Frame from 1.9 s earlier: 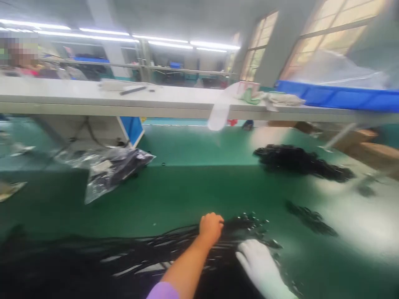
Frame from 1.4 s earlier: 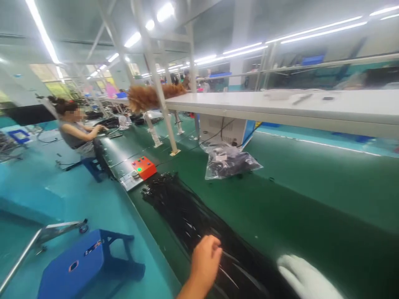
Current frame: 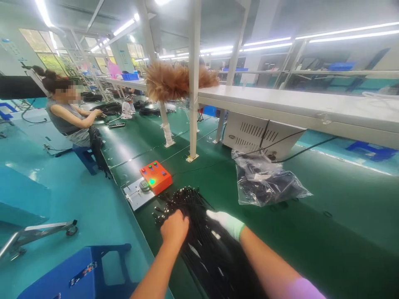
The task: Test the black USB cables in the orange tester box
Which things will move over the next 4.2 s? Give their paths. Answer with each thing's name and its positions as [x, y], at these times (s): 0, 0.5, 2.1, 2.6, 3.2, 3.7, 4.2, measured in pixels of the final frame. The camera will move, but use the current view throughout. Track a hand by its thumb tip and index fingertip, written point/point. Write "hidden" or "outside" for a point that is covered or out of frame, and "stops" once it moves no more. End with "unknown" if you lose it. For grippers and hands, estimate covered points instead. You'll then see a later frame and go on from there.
long spread bundle of black USB cables: [207, 249] [207, 252] [179, 251] hidden hidden hidden hidden
right hand: [203, 218]/[204, 225] [204, 212]/[204, 207] [177, 249]/[178, 236] unknown

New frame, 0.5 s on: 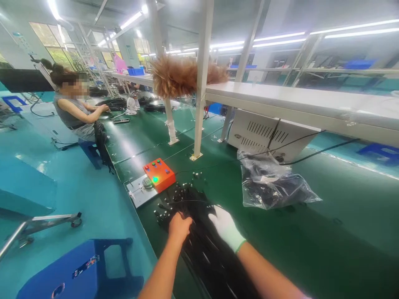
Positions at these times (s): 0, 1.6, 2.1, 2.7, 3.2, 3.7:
long spread bundle of black USB cables: [209, 253] [180, 250] hidden hidden hidden hidden
right hand: [207, 212]/[207, 207] [179, 248]/[180, 235] unknown

